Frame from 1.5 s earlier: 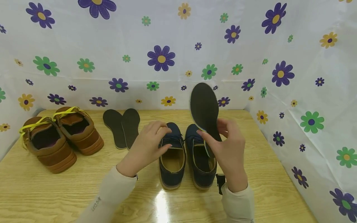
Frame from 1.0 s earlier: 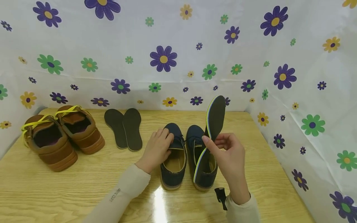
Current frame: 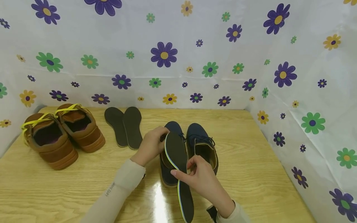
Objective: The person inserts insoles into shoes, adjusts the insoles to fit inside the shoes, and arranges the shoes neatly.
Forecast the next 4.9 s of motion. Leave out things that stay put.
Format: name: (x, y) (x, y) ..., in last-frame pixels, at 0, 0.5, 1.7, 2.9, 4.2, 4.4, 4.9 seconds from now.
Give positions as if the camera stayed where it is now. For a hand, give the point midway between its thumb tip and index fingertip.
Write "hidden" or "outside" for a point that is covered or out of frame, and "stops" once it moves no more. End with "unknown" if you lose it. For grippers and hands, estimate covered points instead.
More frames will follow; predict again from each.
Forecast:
black insole with light edge: (180, 172) (185, 178) (176, 170) (177, 168) (173, 165) (172, 164) (172, 161)
right hand: (175, 166) (178, 171) (169, 157) (166, 162) (168, 158) (167, 156) (166, 152)

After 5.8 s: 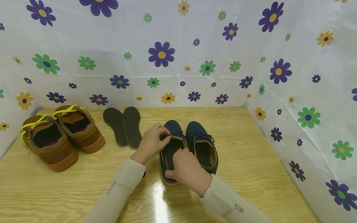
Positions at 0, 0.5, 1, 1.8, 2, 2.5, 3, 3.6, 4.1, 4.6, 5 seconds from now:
right hand: (167, 166) (165, 153) (163, 158) (167, 161) (166, 162) (165, 156) (175, 139) (175, 138) (195, 135) (206, 148) (205, 148)

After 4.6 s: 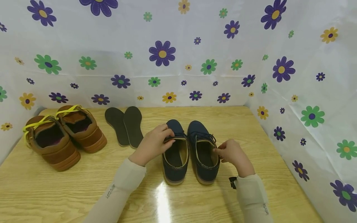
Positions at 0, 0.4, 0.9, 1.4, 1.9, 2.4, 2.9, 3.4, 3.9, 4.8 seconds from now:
navy blue shoe: (175, 152) (175, 152) (175, 152) (175, 152) (175, 152) (174, 153) (175, 151) (181, 145) (183, 143) (181, 138)
navy blue shoe: (204, 153) (203, 153) (204, 152) (208, 148) (211, 145) (211, 145) (212, 144) (213, 145) (213, 144) (216, 145)
left hand: (169, 138) (167, 136) (166, 136) (166, 136) (164, 134) (158, 146) (161, 146) (168, 140) (169, 133) (208, 130)
right hand: (207, 148) (206, 148) (208, 146) (212, 143) (216, 140) stops

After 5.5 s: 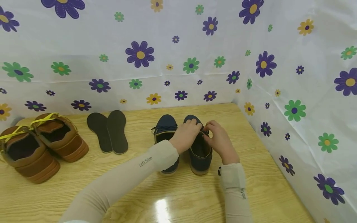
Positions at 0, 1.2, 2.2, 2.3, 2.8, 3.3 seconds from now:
right hand: (196, 132) (196, 130) (194, 124) (194, 125) (194, 130) (194, 131)

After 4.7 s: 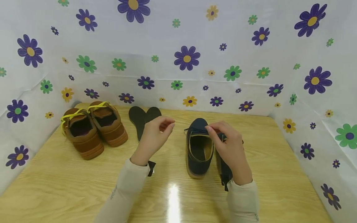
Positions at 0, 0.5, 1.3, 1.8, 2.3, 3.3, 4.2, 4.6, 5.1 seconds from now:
brown shoe with yellow laces: (108, 124) (108, 124) (103, 124) (106, 123) (106, 123) (112, 132) (115, 139) (117, 144) (126, 155)
left hand: (170, 123) (132, 109) (112, 120) (116, 124) (115, 124) (121, 134) (122, 142) (126, 150) (135, 165)
right hand: (200, 128) (195, 131) (191, 132) (188, 136) stops

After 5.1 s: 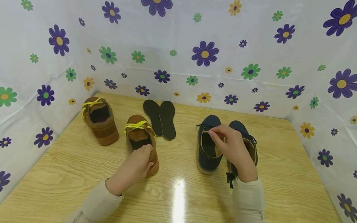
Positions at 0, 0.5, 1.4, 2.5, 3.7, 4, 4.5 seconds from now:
brown shoe with yellow laces: (142, 144) (149, 158) (170, 161) (180, 150) (181, 143) (182, 138) (184, 136)
left hand: (149, 155) (156, 173) (168, 185) (176, 168) (177, 157) (179, 151) (183, 148)

